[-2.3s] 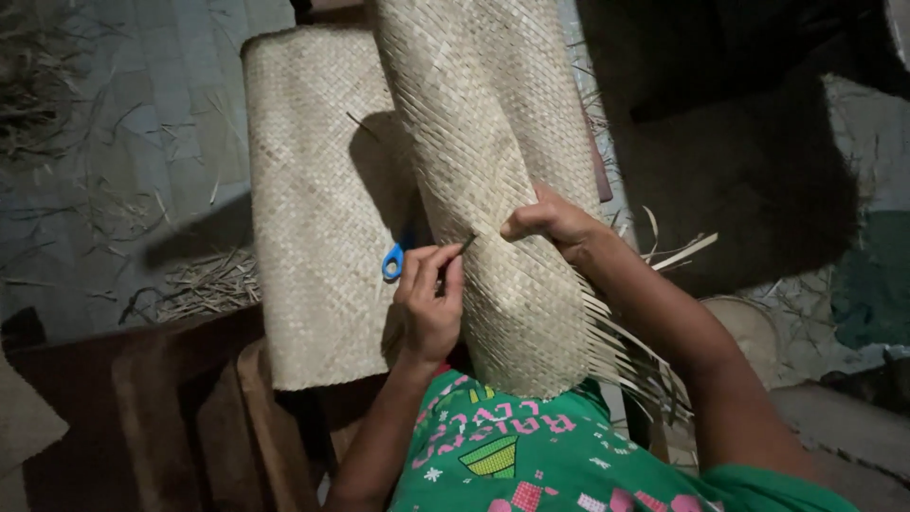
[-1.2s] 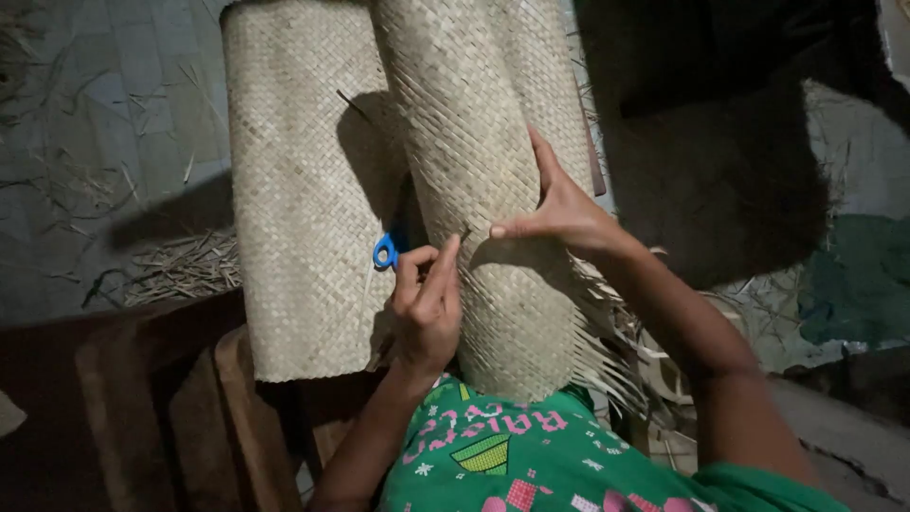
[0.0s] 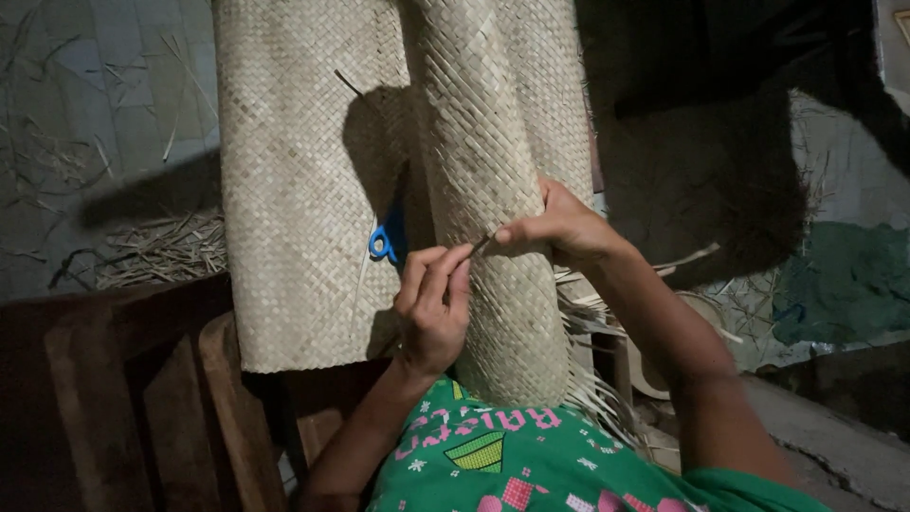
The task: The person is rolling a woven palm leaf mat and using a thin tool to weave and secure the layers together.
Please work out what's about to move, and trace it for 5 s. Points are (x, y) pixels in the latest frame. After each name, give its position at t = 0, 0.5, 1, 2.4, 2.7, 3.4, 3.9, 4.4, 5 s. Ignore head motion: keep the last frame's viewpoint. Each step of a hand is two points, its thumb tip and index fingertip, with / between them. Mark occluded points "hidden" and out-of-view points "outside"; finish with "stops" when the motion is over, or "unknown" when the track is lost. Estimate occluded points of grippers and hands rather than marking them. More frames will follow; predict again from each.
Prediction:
rolled woven palm leaf mat: (483, 192) (486, 196) (481, 196) (494, 207) (496, 210) (492, 212) (487, 208) stops
thin metal weaving tool: (462, 259) (462, 259) (462, 257) (382, 242) (343, 341) (407, 315) (453, 279) (449, 286) (451, 273)
loose palm leaf strip: (360, 277) (360, 277) (360, 277) (349, 264) (346, 294) (363, 299) (363, 280) (361, 263) (358, 249)
left hand: (461, 260)/(465, 245) (459, 262)/(469, 245) (464, 252)/(468, 242) (415, 240)/(415, 223) (445, 262)/(442, 243) (476, 263)/(471, 258) (481, 265)/(472, 255) (478, 265)/(480, 256) (473, 261)/(471, 262)

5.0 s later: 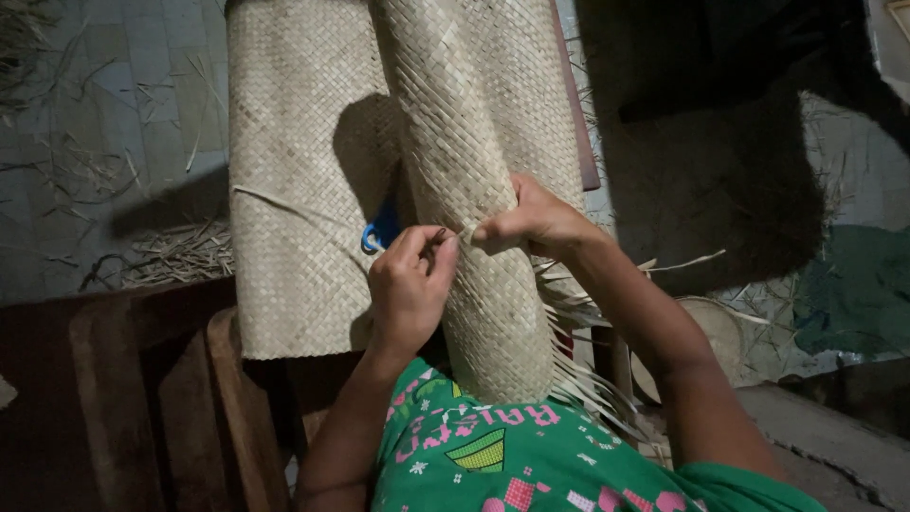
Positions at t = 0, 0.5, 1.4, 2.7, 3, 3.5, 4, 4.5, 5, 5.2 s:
thin metal weaving tool: (429, 250) (429, 254) (394, 230) (405, 256) (406, 262) (407, 268) (407, 268) (378, 261) (377, 264) (383, 268)
loose palm leaf strip: (341, 228) (344, 233) (343, 204) (362, 200) (360, 203) (364, 205) stops
left hand: (450, 240)/(448, 240) (456, 234)/(451, 231) (473, 225)/(481, 228) (470, 241)/(474, 242) (464, 236)/(478, 239) (465, 239)/(474, 237) (463, 236)/(469, 239) (454, 244)/(471, 247) (439, 255)/(470, 255) (434, 250)/(472, 248)
right hand: (475, 238)/(473, 207) (469, 239)/(470, 209) (471, 250)/(471, 218) (472, 241)/(469, 200) (478, 216)/(472, 192) stops

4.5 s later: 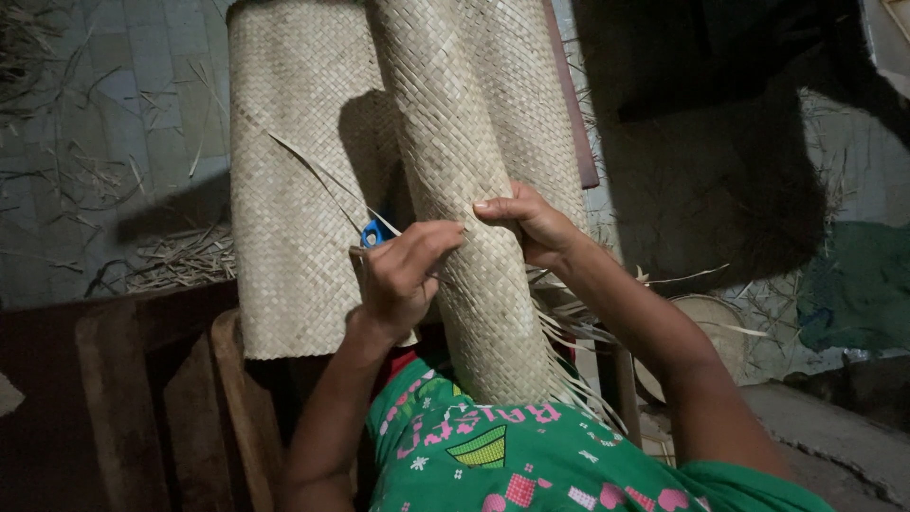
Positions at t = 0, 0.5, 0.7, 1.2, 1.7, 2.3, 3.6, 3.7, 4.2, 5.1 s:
rolled woven palm leaf mat: (459, 189) (461, 188) (460, 188) (461, 184) (462, 169) (461, 167) (467, 190) stops
thin metal weaving tool: (373, 256) (373, 259) (378, 263) (401, 243) (403, 225) (379, 222) (396, 279) (392, 281) (387, 284) (388, 276)
loose palm leaf strip: (360, 202) (360, 202) (361, 203) (356, 202) (350, 200) (351, 198) (336, 246) (333, 247) (328, 277) (334, 252)
left hand: (447, 238)/(463, 241) (433, 250)/(463, 250) (428, 245)/(465, 242) (460, 211)/(469, 212) (481, 209)/(477, 207) (485, 211)/(483, 203) (455, 250)/(442, 246) (450, 250)/(437, 253) (442, 252)/(438, 239) (441, 237)/(436, 237)
right hand: (476, 208)/(468, 197) (472, 208)/(465, 204) (470, 212)/(465, 205) (471, 225)/(469, 205) (468, 227)/(475, 196) (472, 225)/(478, 196) (475, 229)/(480, 198) (477, 229)/(481, 198) (485, 224)/(485, 195) (486, 219)/(484, 201)

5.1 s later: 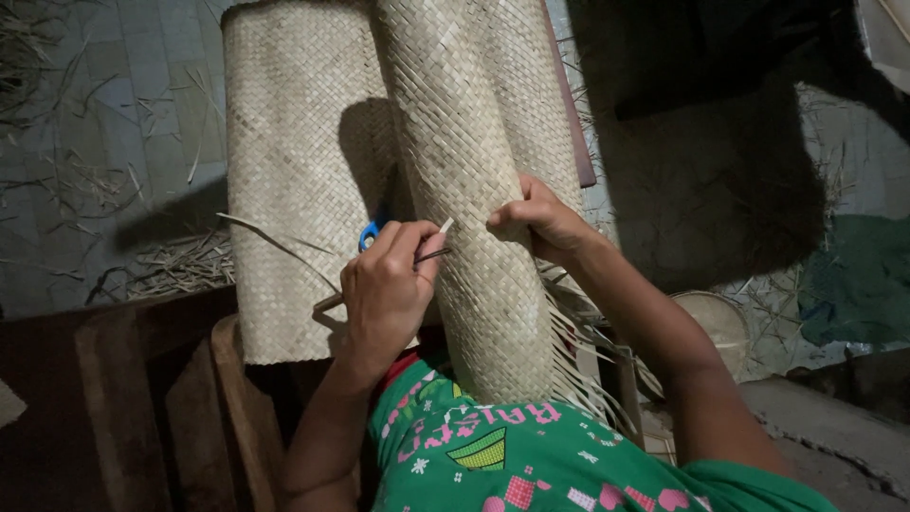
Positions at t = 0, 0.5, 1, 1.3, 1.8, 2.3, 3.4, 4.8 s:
thin metal weaving tool: (387, 277) (394, 274) (401, 265) (404, 262) (390, 266) (388, 271) (384, 269) (371, 245)
left hand: (439, 237)/(434, 237) (448, 235)/(444, 240) (455, 222)/(449, 227) (463, 221)/(455, 226) (442, 227)/(436, 230) (442, 232)/(439, 234) (435, 226)/(433, 222) (409, 236)/(445, 200)

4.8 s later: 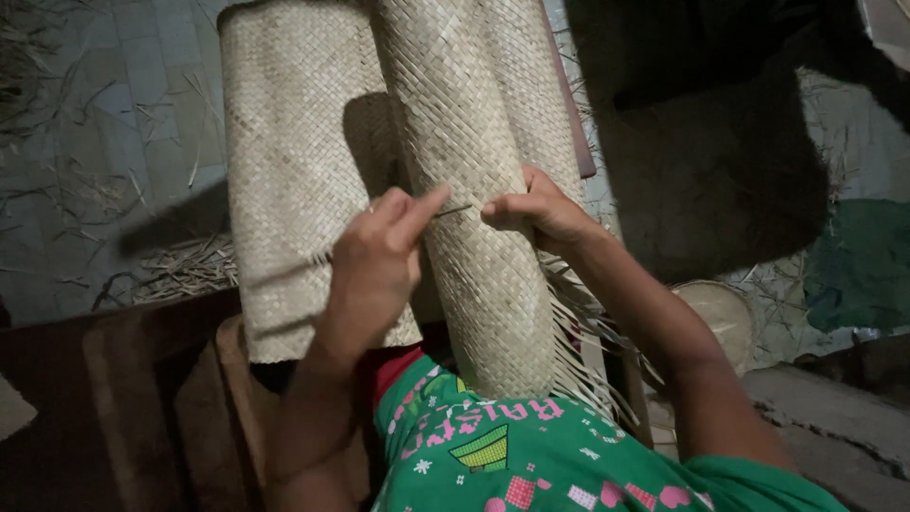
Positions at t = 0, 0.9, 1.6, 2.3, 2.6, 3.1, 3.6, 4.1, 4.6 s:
thin metal weaving tool: (373, 240) (371, 243) (366, 291) (403, 287) (390, 277) (411, 275) (415, 273) (399, 269) (398, 274)
left hand: (410, 231)/(445, 194) (419, 230)/(438, 215) (431, 239)/(445, 226) (440, 241)/(449, 218) (437, 235)/(448, 220) (439, 240)/(446, 219) (439, 240)/(445, 221) (436, 237)/(447, 225) (437, 243)/(448, 230)

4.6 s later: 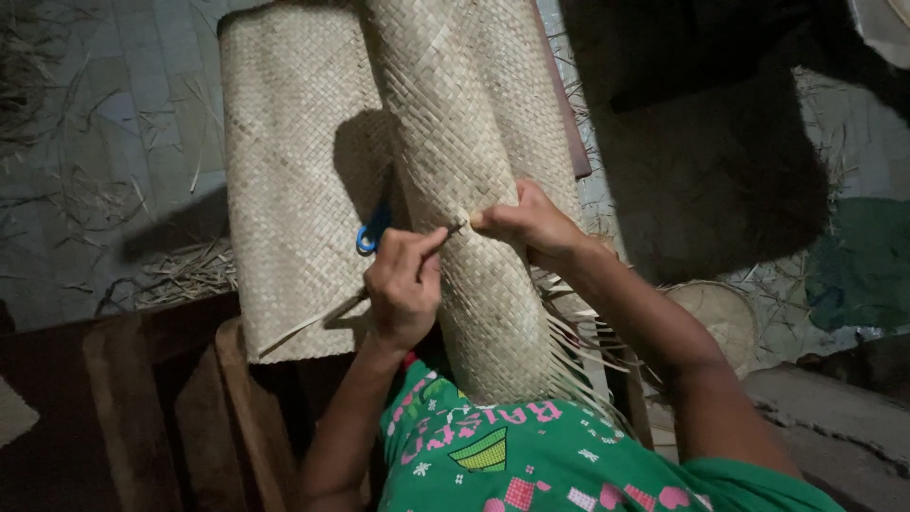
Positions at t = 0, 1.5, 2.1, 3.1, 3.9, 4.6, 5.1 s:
rolled woven palm leaf mat: (458, 189) (461, 190) (469, 190) (466, 190) (465, 190) (500, 196) (503, 186)
thin metal weaving tool: (394, 276) (370, 311) (352, 318) (375, 307) (410, 276) (375, 295) (356, 296)
loose palm leaf strip: (334, 311) (334, 311) (334, 311) (334, 311) (334, 311) (334, 311) (351, 300)
left hand: (433, 244)/(444, 232) (416, 254)/(423, 223) (398, 251)/(387, 234) (440, 238)/(439, 224) (436, 237)/(441, 231) (416, 248)/(419, 243) (415, 234)/(415, 221)
right hand: (474, 220)/(474, 204) (471, 214)/(477, 194) (489, 210)/(491, 192) (484, 212)/(494, 203) (481, 216)/(487, 205) (518, 199)/(526, 186) (527, 200)/(529, 184)

